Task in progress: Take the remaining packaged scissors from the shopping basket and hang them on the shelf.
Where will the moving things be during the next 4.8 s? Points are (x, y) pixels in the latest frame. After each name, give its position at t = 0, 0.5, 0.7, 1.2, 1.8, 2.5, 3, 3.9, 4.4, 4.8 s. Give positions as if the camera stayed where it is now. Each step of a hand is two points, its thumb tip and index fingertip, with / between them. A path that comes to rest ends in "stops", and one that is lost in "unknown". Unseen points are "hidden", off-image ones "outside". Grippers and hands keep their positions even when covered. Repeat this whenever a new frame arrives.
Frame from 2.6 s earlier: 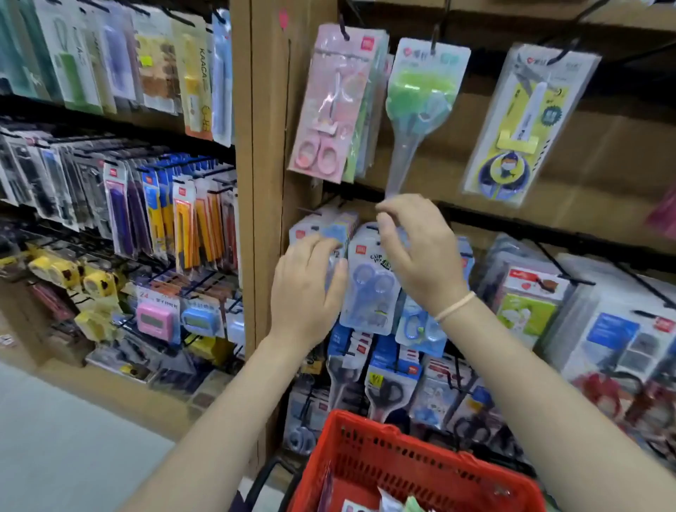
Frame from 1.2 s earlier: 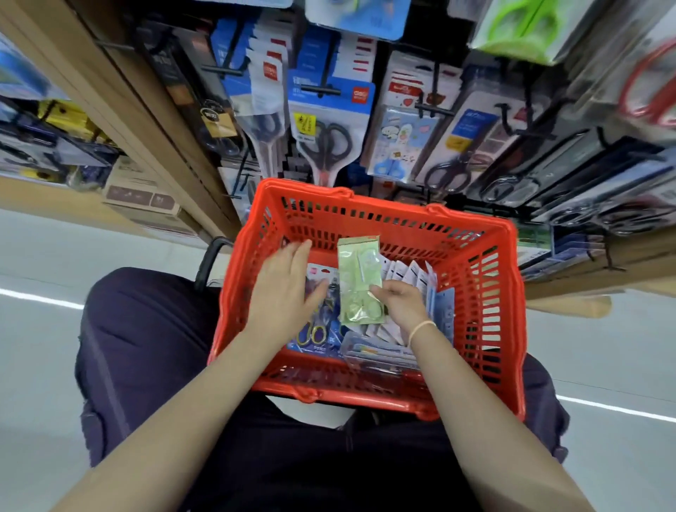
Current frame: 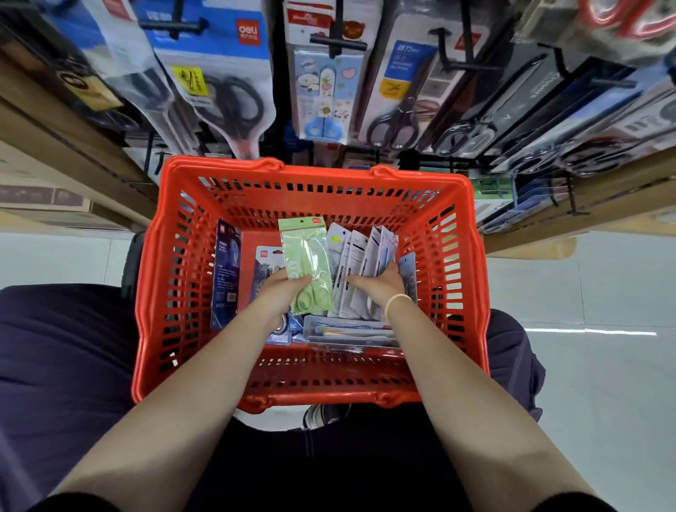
light green scissors pack: (307, 264) (303, 261) (283, 254) (259, 282) hidden hidden hidden hidden hidden hidden
yellow pack of green scissors: hidden (354, 273) (351, 274) (319, 274) hidden hidden hidden hidden hidden hidden
Disney purple scissors pack: hidden hidden (356, 211) (268, 134) hidden hidden hidden hidden hidden hidden
bunch of white-backed scissors packs: (357, 269) (355, 350) (352, 427) (352, 427) (352, 427) hidden hidden hidden hidden hidden
left hand: (312, 276)/(305, 276) (308, 267)/(299, 262) (285, 267)/(284, 249) (321, 292)/(299, 226) unknown
right hand: (348, 275)/(394, 260) (348, 274)/(352, 267) (350, 278)/(351, 267) (335, 259)/(312, 247) unknown

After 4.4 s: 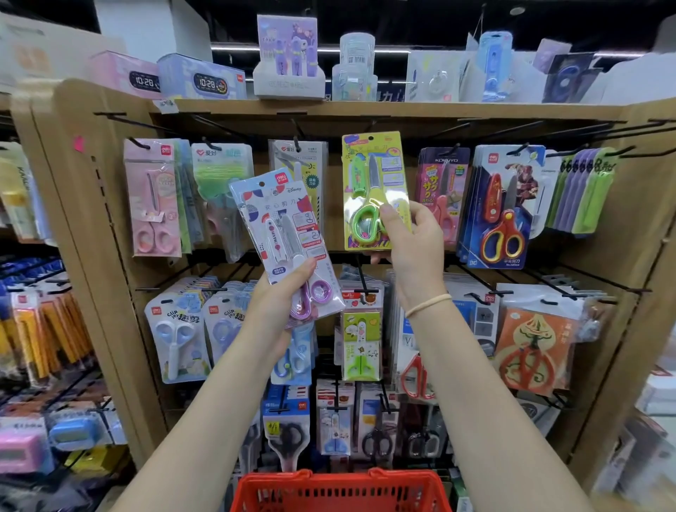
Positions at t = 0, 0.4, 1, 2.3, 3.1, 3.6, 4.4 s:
light green scissors pack: hidden hidden hidden (267, 246) (263, 241) (286, 254) (189, 285)
yellow pack of green scissors: (375, 191) (369, 201) (362, 186) stops
Disney purple scissors pack: (287, 246) (292, 248) (310, 246) (375, 195) (373, 199) (366, 196) (366, 196)
light blue scissors pack: hidden hidden (286, 180) (302, 235) (303, 235) (331, 252) (231, 271)
left hand: (313, 262)/(309, 252) (314, 263)/(310, 252) (327, 257)/(321, 248) (312, 268)/(305, 255) (315, 269)/(305, 256) (324, 278)/(316, 271) (234, 290)/(232, 277)
right hand: (386, 203)/(388, 204) (377, 219)/(380, 228) (319, 278)/(332, 282) (379, 221)/(383, 220) (378, 215)/(382, 221) (328, 285)/(337, 289) (258, 286)/(253, 266)

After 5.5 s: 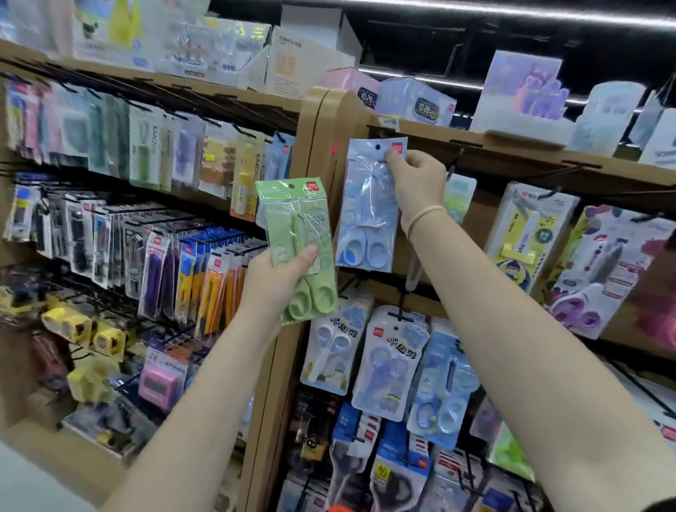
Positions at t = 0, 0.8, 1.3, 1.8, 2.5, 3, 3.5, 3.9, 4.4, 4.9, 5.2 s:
light green scissors pack: (299, 248) (331, 248) (357, 211) (363, 206) (365, 203) (369, 211) hidden hidden hidden hidden hidden
light blue scissors pack: (370, 205) (374, 210) (386, 237) (386, 237) (386, 237) (386, 237) hidden hidden hidden hidden hidden
left hand: (316, 249)/(313, 248) (327, 241)/(333, 239) (346, 250)/(340, 243) (351, 246)/(345, 237) (374, 245)/(356, 205) (359, 287)/(355, 272) outside outside outside stops
right hand: (386, 151)/(384, 171) (367, 165)/(373, 197) (377, 150)/(379, 170) (379, 145)/(394, 165) (373, 179)/(389, 145) (390, 235)/(398, 209) outside outside outside outside outside

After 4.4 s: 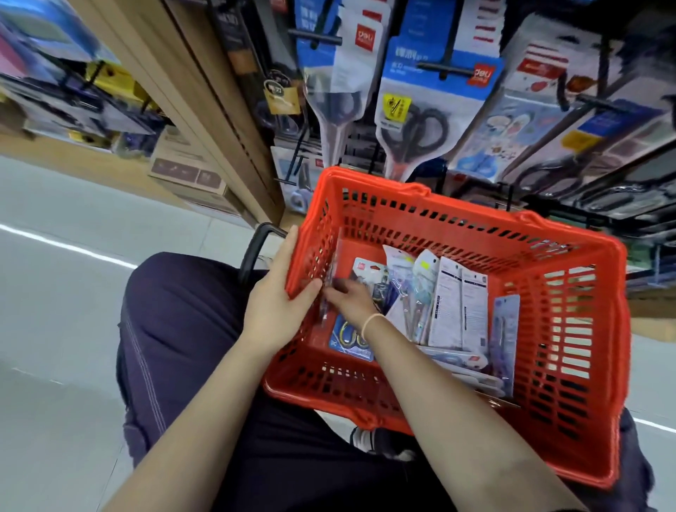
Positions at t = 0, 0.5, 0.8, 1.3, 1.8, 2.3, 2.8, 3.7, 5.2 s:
Batman scissors pack: (359, 306) (359, 306) (365, 303) (344, 293) (341, 288) (341, 284) (342, 279) (383, 276) hidden
Batman scissors pack: hidden hidden hidden (337, 338) (330, 337) (327, 336) (325, 336) (363, 346) hidden
Superman scissors pack: hidden hidden (400, 300) (382, 314) (367, 315) (362, 312) (358, 310) (405, 349) hidden
left hand: (315, 279)/(291, 226) (317, 278)/(292, 224) (318, 280)/(291, 227) (320, 277)/(294, 224) (320, 275)/(293, 224) (319, 276)/(291, 223) (319, 275)/(291, 221) (351, 286)/(308, 226) unknown
right hand: (322, 291)/(323, 291) (388, 312)/(392, 321) (372, 312)/(402, 294) (357, 296)/(397, 281) (348, 291)/(368, 299) (335, 286)/(351, 290) (321, 297)/(357, 284) (369, 306)/(394, 270) unknown

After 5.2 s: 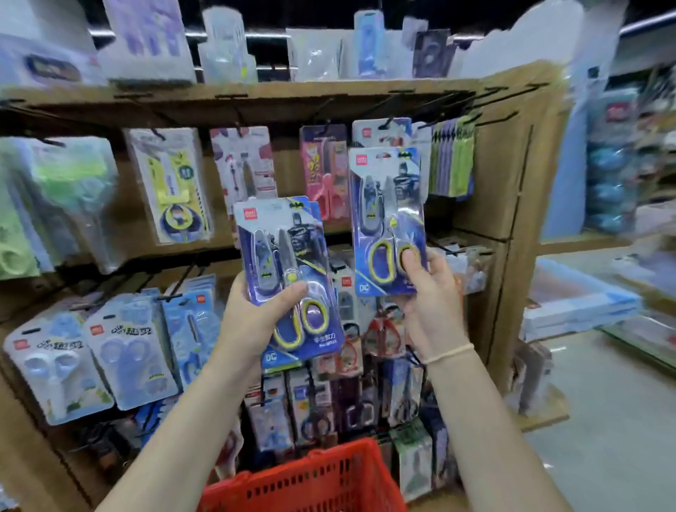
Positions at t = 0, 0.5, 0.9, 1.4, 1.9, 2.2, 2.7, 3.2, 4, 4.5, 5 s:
Batman scissors pack: (387, 222) (400, 175) (392, 178) (385, 176) (385, 176) (385, 176) hidden hidden hidden hidden hidden
Batman scissors pack: (288, 280) (321, 243) (327, 252) (312, 264) (349, 243) (383, 195) (393, 178) (358, 174) stops
Superman scissors pack: (315, 211) (342, 200) (362, 192) (328, 232) (293, 274) (303, 250) (313, 246) (330, 250) (398, 176) (393, 177) (384, 173)
Superman scissors pack: hidden hidden hidden hidden hidden (299, 178) (315, 174) (333, 181) (329, 226) (331, 225) (343, 225)
left hand: (303, 291)/(282, 268) (341, 247)/(318, 230) (351, 256)/(323, 239) (331, 259)/(305, 251) (321, 275)/(297, 253) (321, 249)/(295, 230) (327, 245)/(304, 226) (340, 251)/(317, 233) (330, 236)/(311, 217) (331, 235)/(313, 218) (345, 234)/(324, 214)
right hand: (402, 254)/(403, 254) (407, 196)/(408, 203) (397, 237)/(411, 236) (336, 280)/(346, 272) (374, 251)/(373, 268) (402, 209)/(409, 225) (413, 192)/(421, 208) (401, 236)/(423, 240) (409, 202)/(420, 206) (409, 200)/(419, 205) (391, 196)/(403, 220)

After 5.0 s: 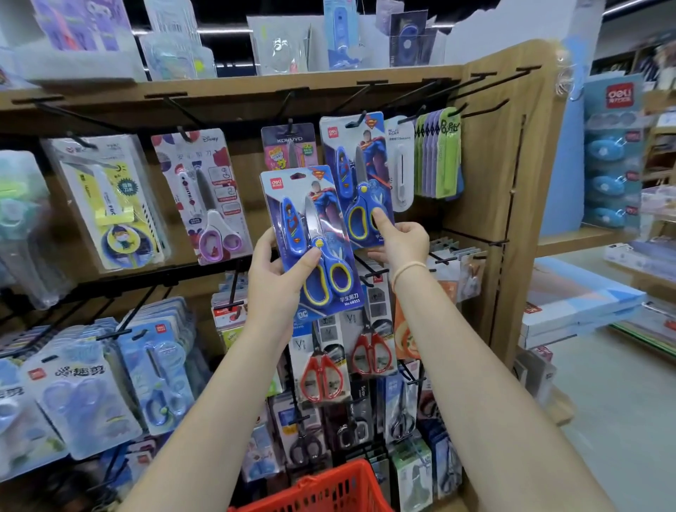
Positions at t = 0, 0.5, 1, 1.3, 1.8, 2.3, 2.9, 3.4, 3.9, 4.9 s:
Superman scissors pack: (359, 177) (327, 151) (327, 151) (327, 151) (327, 151) (327, 151) hidden hidden hidden hidden
Superman scissors pack: (313, 242) (345, 233) (370, 179) (369, 183) (357, 180) (360, 186) hidden hidden hidden hidden
left hand: (317, 250)/(293, 228) (346, 241)/(328, 225) (364, 217)/(343, 195) (363, 219)/(331, 172) (354, 225)/(332, 176) (312, 304)/(308, 278) outside outside outside outside
right hand: (370, 202)/(386, 227) (379, 236)/(379, 247) (383, 200)/(383, 204) (387, 201)/(406, 167) (379, 210)/(379, 173) (352, 290)/(352, 279) outside outside outside outside

